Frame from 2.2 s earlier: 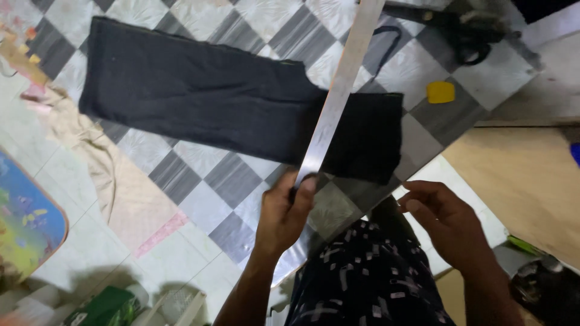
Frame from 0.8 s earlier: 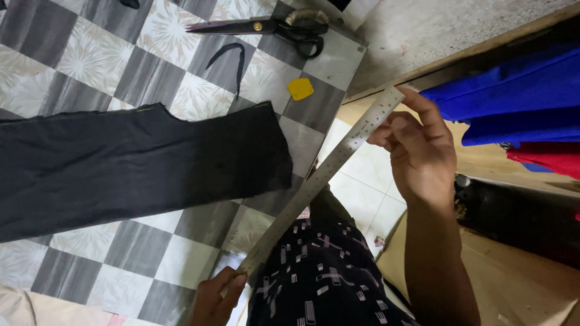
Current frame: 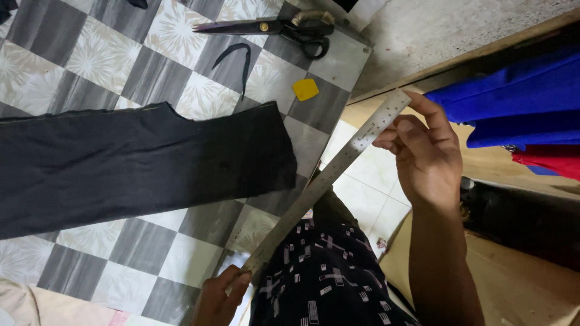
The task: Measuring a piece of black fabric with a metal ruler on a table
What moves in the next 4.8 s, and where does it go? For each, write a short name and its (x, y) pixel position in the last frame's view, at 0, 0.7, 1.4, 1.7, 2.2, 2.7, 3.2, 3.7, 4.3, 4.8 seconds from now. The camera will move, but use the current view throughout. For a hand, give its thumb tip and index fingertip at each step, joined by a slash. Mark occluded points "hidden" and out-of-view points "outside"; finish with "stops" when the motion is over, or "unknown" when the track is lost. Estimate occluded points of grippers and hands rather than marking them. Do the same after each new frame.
right hand: (404, 124)/(406, 96) (405, 127)/(407, 100) (405, 129)/(407, 107) stops

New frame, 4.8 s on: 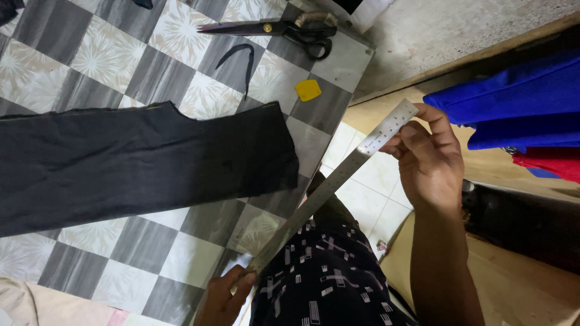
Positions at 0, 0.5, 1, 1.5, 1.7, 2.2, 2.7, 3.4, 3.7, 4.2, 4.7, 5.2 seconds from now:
right hand: (408, 130)/(411, 108) (407, 131)/(409, 109) (407, 129)/(409, 108) (406, 129)/(408, 109) (406, 129)/(409, 109) (406, 129)/(409, 108) (394, 135)/(397, 120) (334, 183)/(327, 169) stops

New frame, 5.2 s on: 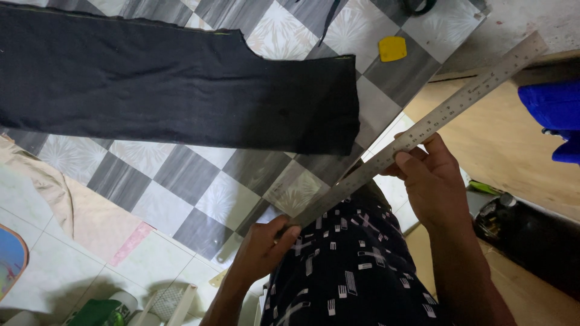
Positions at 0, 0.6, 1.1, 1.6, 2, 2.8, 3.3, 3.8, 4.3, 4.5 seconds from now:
long metal ruler: (384, 158) (384, 157) (385, 157) (384, 156) (377, 157) (308, 176) (305, 180) stops
left hand: (297, 229)/(293, 239) (297, 228)/(291, 239) (298, 228)/(289, 240) (298, 227)/(294, 239) (297, 228)/(296, 237) (305, 189)/(303, 195) (303, 189)/(306, 200) (302, 189)/(301, 185) (303, 187)/(304, 192) (302, 186)/(304, 190)
right hand: (401, 156)/(395, 143) (400, 156)/(395, 141) (401, 154)/(396, 140) (404, 149)/(396, 139) (402, 144)/(391, 138) (356, 138)/(351, 133) (383, 123)/(374, 119) (392, 116)/(382, 114) stops

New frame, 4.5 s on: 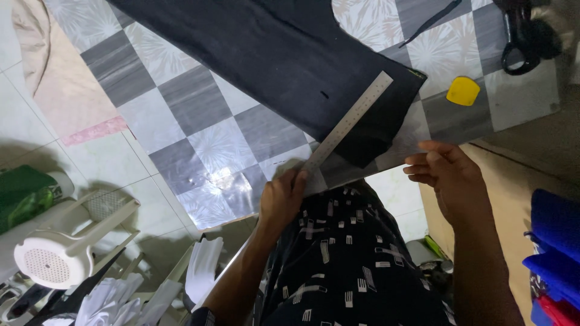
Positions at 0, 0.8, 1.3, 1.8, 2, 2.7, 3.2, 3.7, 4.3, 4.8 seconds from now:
long metal ruler: (308, 168) (313, 165) (314, 168) (314, 167) (314, 167) (314, 169) (312, 177) (314, 180) (313, 180) (314, 185)
left hand: (304, 173)/(301, 177) (309, 171)/(302, 181) (313, 169)/(309, 178) (314, 168)/(308, 182) (314, 168)/(308, 181) (318, 169)/(311, 181) (318, 170)/(313, 183) (320, 171)/(316, 193) (321, 171)/(314, 195) (322, 174)/(318, 194)
right hand: (431, 156)/(421, 148) (438, 154)/(428, 146) (440, 150)/(433, 143) (441, 151)/(431, 143) (441, 152)/(432, 143) (468, 146)/(456, 139) (511, 142)/(497, 134) (524, 159)/(510, 150) (526, 166)/(514, 157) (525, 168)/(512, 157)

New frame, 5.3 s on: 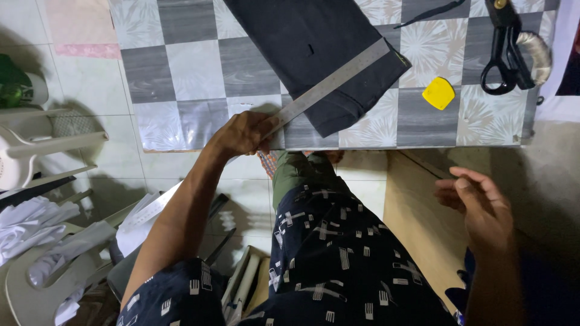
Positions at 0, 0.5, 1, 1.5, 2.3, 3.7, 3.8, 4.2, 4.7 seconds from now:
long metal ruler: (266, 129) (268, 128) (267, 129) (266, 126) (266, 127) (203, 44) (204, 30) (208, 15) (210, 15)
left hand: (269, 130)/(274, 132) (272, 133)/(273, 130) (275, 122)/(270, 139) (274, 122)/(268, 138) (274, 120)/(266, 139) (213, 32)/(205, 68) (212, 16)/(204, 53) (214, 2)/(208, 29) (216, 7)/(205, 30)
right hand: (460, 182)/(454, 172) (457, 179)/(450, 169) (456, 180)/(449, 170) (456, 179)/(449, 168) (454, 178)/(447, 167) (424, 114)/(422, 108) (428, 111)/(429, 105) (442, 103)/(437, 108) (447, 125)/(452, 120)

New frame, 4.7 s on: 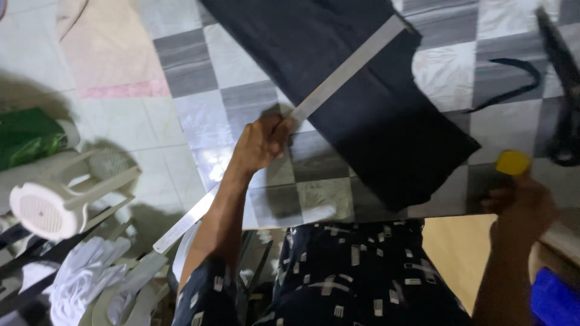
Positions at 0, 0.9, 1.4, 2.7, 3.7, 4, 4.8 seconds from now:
long metal ruler: (285, 128) (277, 133) (281, 129) (292, 117) stops
left hand: (291, 121)/(281, 142) (280, 129)/(284, 142) (282, 134)/(286, 142) (295, 122)/(295, 131) (297, 122)/(297, 127) stops
right hand: (512, 185)/(517, 181) (503, 182)/(501, 186) (514, 175)/(508, 183) (513, 178)/(508, 178) (520, 181)/(514, 179) (522, 180)/(514, 179) (524, 186)/(512, 180)

